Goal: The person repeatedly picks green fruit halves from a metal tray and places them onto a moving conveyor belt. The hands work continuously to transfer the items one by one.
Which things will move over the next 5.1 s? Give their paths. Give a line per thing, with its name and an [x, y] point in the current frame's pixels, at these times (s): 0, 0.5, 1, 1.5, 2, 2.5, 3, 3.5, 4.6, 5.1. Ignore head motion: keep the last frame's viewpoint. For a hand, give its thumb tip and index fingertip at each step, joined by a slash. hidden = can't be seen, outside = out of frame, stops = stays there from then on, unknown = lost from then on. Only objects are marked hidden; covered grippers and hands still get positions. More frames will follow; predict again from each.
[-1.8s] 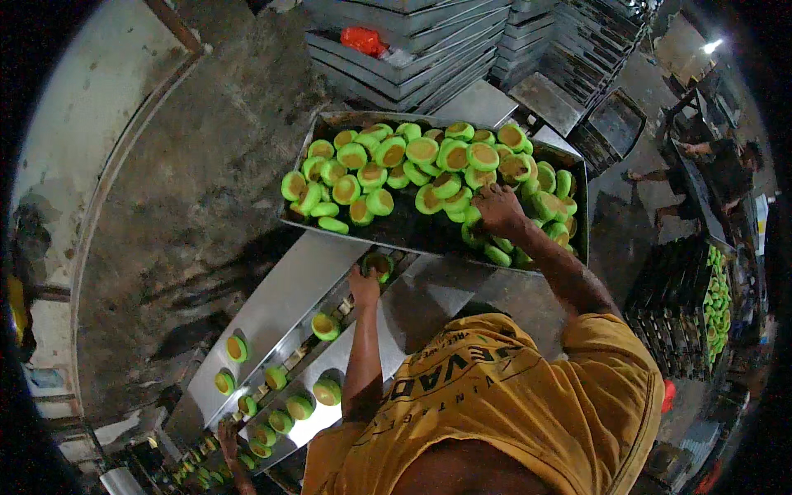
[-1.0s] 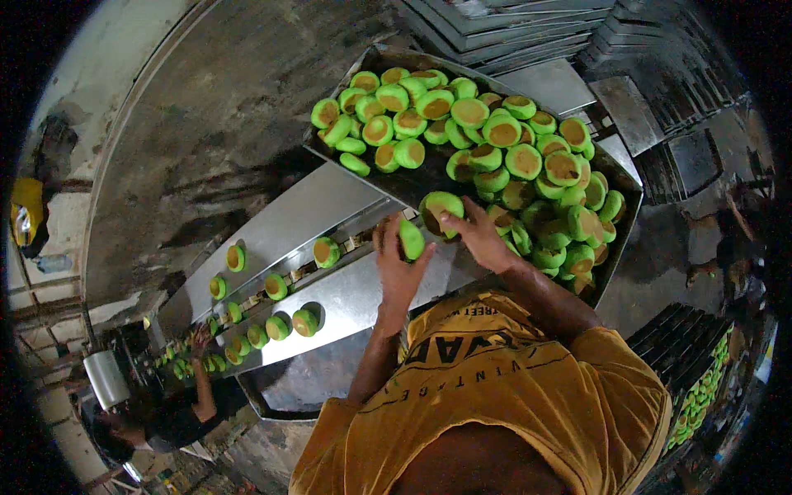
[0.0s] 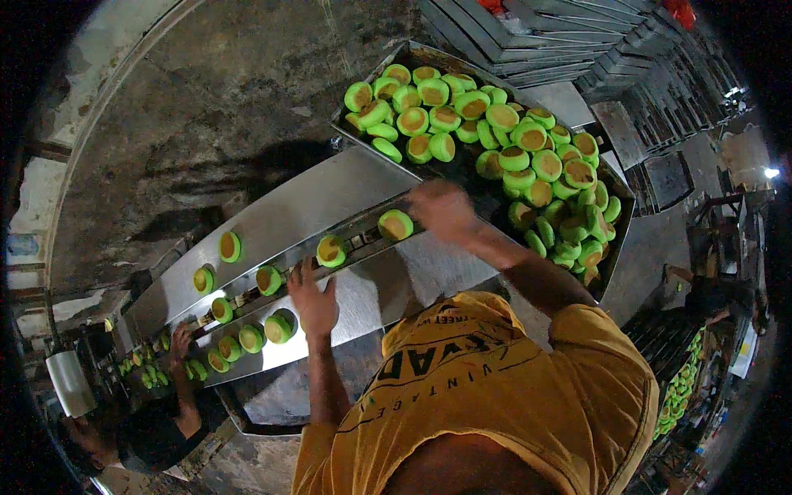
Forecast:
green round piece with brown center: [334, 295] [363, 257] [388, 215] [302, 264] [302, 264] [302, 264] [302, 264] [302, 264] hidden hidden
green round piece with brown center: hidden hidden [464, 228] [346, 291] [357, 286] [417, 206] [338, 233] [338, 233] [338, 233] hidden
green round piece with brown center: hidden hidden [456, 189] [404, 278] [381, 227] [381, 227] [381, 227] [381, 227] hidden hidden
green round piece with brown center: hidden hidden hidden hidden hidden [467, 142] [422, 250] [391, 230] [301, 263] [301, 263]
green round piece with brown center: hidden hidden hidden hidden hidden hidden hidden hidden [398, 253] [370, 280]
green round piece with brown center: hidden hidden hidden hidden hidden hidden hidden [550, 172] [426, 206] hidden
left hand: [338, 278]/[312, 252] [376, 272]/[350, 249] [409, 221]/[398, 215] [371, 299]/[351, 278] [370, 295]/[348, 269] [413, 226]/[397, 204] [431, 258]/[411, 222] [398, 248]/[377, 217] [362, 235]/[391, 226] [369, 281]/[357, 262]
right hand: [426, 208]/[424, 193] [513, 190]/[507, 162] [459, 218]/[447, 196] [436, 261]/[431, 234] [427, 206]/[423, 189] [456, 163]/[466, 131] [425, 253]/[411, 228] [547, 171]/[559, 153] [419, 224]/[429, 201] [511, 189]/[520, 165]

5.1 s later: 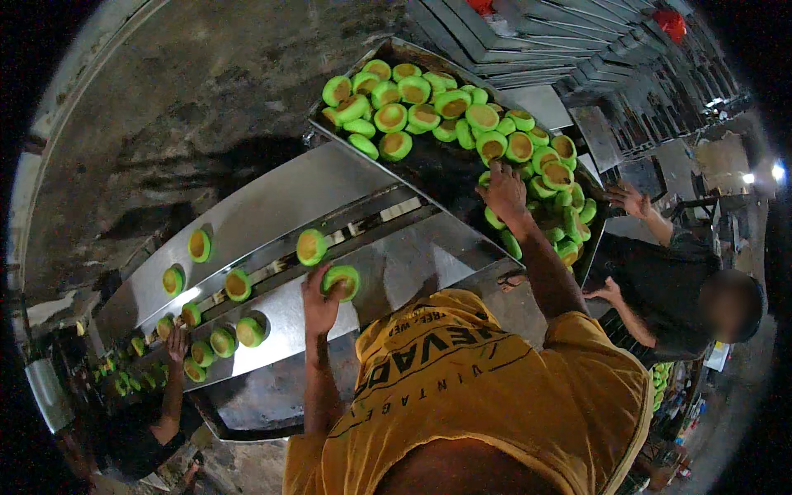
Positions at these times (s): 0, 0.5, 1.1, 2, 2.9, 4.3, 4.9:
green round piece with brown center: [342, 282] [341, 240] [291, 261] [291, 261] hidden hidden hidden
green round piece with brown center: hidden [482, 135] [356, 220] [284, 264] [284, 264] hidden hidden
green round piece with brown center: hidden hidden [377, 220] [352, 229] [279, 263] [162, 320] hidden
green round piece with brown center: hidden hidden [311, 294] [314, 300] [349, 230] [349, 230] hidden
green round piece with brown center: hidden hidden hidden hidden [409, 251] [321, 227] [290, 243]
green round piece with brown center: hidden hidden hidden hidden hidden [386, 179] [318, 232]
left hand: [341, 284]/[328, 264] [349, 251]/[330, 227] [327, 298]/[300, 279] [322, 304]/[303, 282] [291, 274]/[273, 253] [330, 251]/[303, 232] [343, 113]/[333, 93]
right hand: [483, 188]/[493, 164] [475, 152]/[487, 123] [374, 235]/[367, 206] [405, 199]/[405, 191] [416, 267]/[408, 242] [373, 218]/[374, 198] [385, 167]/[380, 141]

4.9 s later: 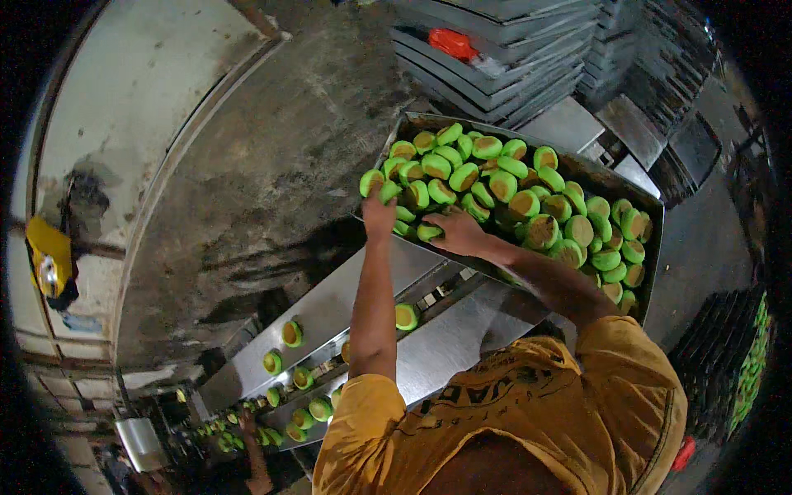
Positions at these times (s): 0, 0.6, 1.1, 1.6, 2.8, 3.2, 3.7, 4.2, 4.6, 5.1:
green round piece with brown center: [353, 342] [311, 375] [311, 375] hidden hidden hidden hidden hidden hidden hidden
green round piece with brown center: [387, 191] [416, 306] [393, 337] [393, 337] [393, 337] hidden hidden hidden hidden hidden
green round piece with brown center: [429, 230] [450, 319] [447, 307] [447, 307] [447, 307] [447, 307] [447, 307] hidden hidden hidden
green round piece with brown center: hidden hidden [420, 191] [427, 195] [361, 359] [361, 359] [361, 359] [361, 359] hidden hidden
green round piece with brown center: hidden [522, 260] [522, 260] hidden [431, 300] [328, 366] [328, 366] [328, 366] [328, 366] hidden
green round piece with brown center: hidden hidden hidden hidden [534, 264] [537, 265] [428, 299] [414, 308] [388, 324] [352, 344]
green round piece with brown center: hidden hidden hidden hidden hidden [532, 202] [494, 266] [456, 285] [436, 295] [436, 295]
green round piece with brown center: hidden [376, 187] [376, 187] [376, 187] [376, 187] [376, 187] [376, 187] [376, 187] [376, 189] [391, 274]
left hand: [392, 198]/[377, 181] [422, 298]/[414, 288] [420, 258]/[413, 245] [434, 204]/[417, 175] [353, 327]/[331, 331] [541, 271]/[534, 255] [418, 291]/[421, 287] [414, 306]/[399, 300] [385, 202]/[364, 194] [395, 272]/[380, 260]
right hand: [439, 243]/[429, 220] [464, 324]/[454, 300] [488, 288]/[483, 273] [511, 281]/[502, 266] [442, 300]/[437, 278] [533, 209]/[530, 185] [504, 269]/[491, 255] [459, 297]/[458, 274] [443, 203]/[436, 176] [468, 308]/[459, 289]

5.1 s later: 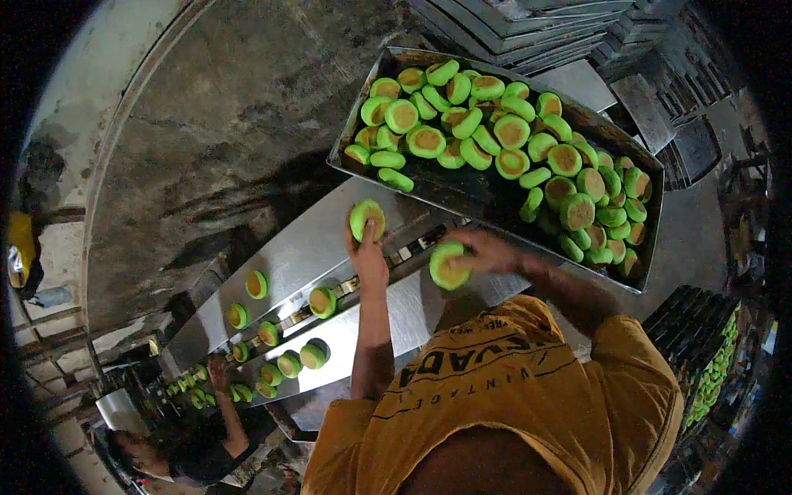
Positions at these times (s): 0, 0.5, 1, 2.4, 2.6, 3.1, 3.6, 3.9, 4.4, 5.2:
green round piece with brown center: [366, 222] [407, 245] [270, 338] [270, 338] [270, 338] hidden hidden hidden hidden hidden
green round piece with brown center: [449, 265] [459, 268] [453, 285] [375, 266] [373, 270] [334, 295] [298, 318] [298, 318] [298, 318] hidden
green round piece with brown center: hidden [424, 364] [387, 314] [286, 347] [286, 347] [286, 347] [286, 347] hidden hidden hidden
green round piece with brown center: hidden hidden hidden [413, 138] [417, 232] [346, 285] [346, 285] [346, 285] [306, 303] [273, 336]
green round piece with brown center: hidden hidden hidden [386, 157] [386, 157] [386, 160] [372, 228] [387, 262] [344, 321] [344, 321]
green round piece with brown center: hidden hidden hidden hidden [420, 139] [420, 139] [445, 168] [454, 267] [425, 242] [349, 304]
left hand: [370, 219]/[353, 205] [421, 249]/[414, 230] [446, 289]/[437, 267] [389, 273]/[365, 254] [386, 276]/[363, 263] [385, 174]/[368, 156] [362, 217]/[375, 211] [401, 229]/[396, 226] [312, 305]/[297, 294] [449, 155]/[438, 135]
right hand: [452, 263]/[442, 241] [479, 253]/[479, 227] [430, 253]/[418, 240] [422, 160]/[417, 132] [419, 239]/[417, 213] [416, 197]/[410, 182] [448, 181]/[440, 161] [463, 271]/[457, 246] [438, 243]/[431, 228] [499, 162]/[498, 140]

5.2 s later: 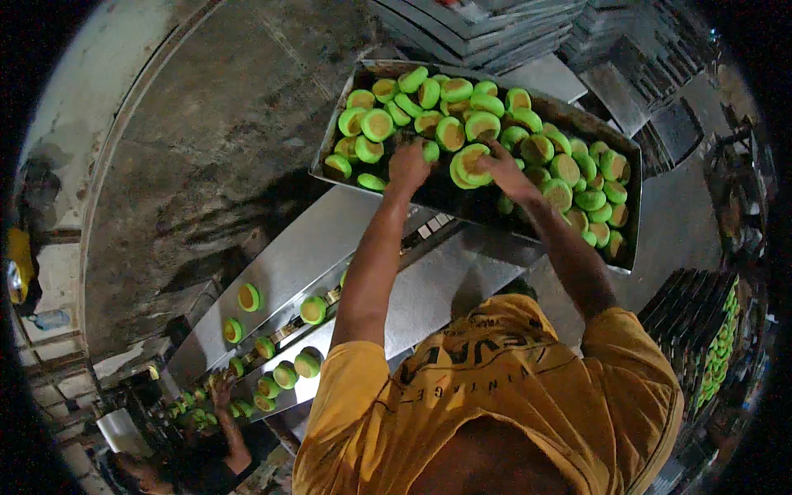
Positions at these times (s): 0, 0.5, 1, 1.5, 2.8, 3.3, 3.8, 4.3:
green round piece with brown center: [331, 303] [269, 355] [269, 355] [269, 355] hidden hidden hidden hidden
green round piece with brown center: [428, 151] [384, 260] [312, 324] [312, 324] [312, 324] hidden hidden hidden
green round piece with brown center: [463, 172] [416, 228] [362, 299] [392, 296] hidden hidden hidden hidden
green round piece with brown center: [475, 163] [421, 244] [390, 270] [283, 342] [283, 342] [283, 342] hidden hidden
green round piece with brown center: hidden hidden [484, 159] [462, 166] [393, 265] stops
green round piece with brown center: hidden hidden hidden hidden hidden [361, 166] [411, 279] [411, 279]
green round piece with brown center: hidden hidden hidden hidden hidden [493, 178] [413, 261] [357, 285]
green round piece with brown center: hidden hidden hidden hidden hidden [516, 146] [362, 335] [367, 303]
left hand: [425, 159]/[412, 140] [383, 251]/[375, 244] [373, 300]/[358, 291] [399, 306]/[385, 281] [352, 190]/[338, 177] [366, 169]/[347, 160] [403, 287]/[391, 267] [378, 280]/[361, 267]
right hand: [472, 159]/[469, 138] [443, 223]/[430, 211] [414, 259]/[405, 248] [471, 176]/[469, 153] [463, 198]/[461, 187] [488, 189]/[489, 166] [440, 228]/[433, 219] [422, 239]/[416, 216]

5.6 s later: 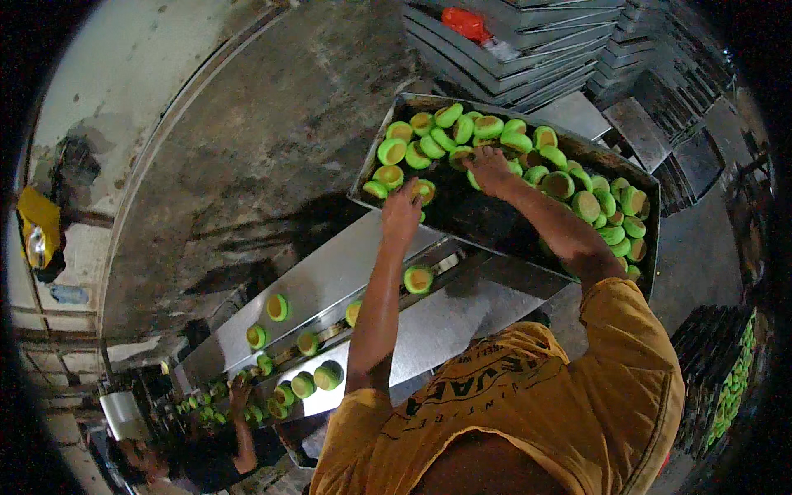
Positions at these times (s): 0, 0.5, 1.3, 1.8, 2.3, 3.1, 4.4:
green round piece with brown center: [422, 192] [408, 210] [339, 329] [339, 329] [339, 329] [339, 329] hidden
green round piece with brown center: [475, 177] [477, 221] [411, 330] [406, 334] [406, 334] [441, 263] [343, 326]
green round piece with brown center: [462, 157] [479, 204] [441, 257] [413, 285] [382, 295] [326, 335] [326, 335]
green round piece with brown center: hidden hidden hidden [561, 236] [436, 264] [376, 308] [376, 308]
green round piece with brown center: hidden hidden hidden hidden hidden [537, 183] [461, 273]
left hand: [419, 204]/[412, 183] [415, 217]/[396, 207] [418, 330]/[401, 315] [370, 319]/[338, 317] [393, 306]/[370, 286] [452, 276]/[426, 255] [425, 269]/[405, 250]
right hand: [479, 179]/[462, 158] [484, 231]/[479, 209] [435, 280]/[428, 258] [565, 228]/[565, 204] [441, 278]/[433, 262] [545, 198]/[533, 165] [464, 285]/[460, 260]

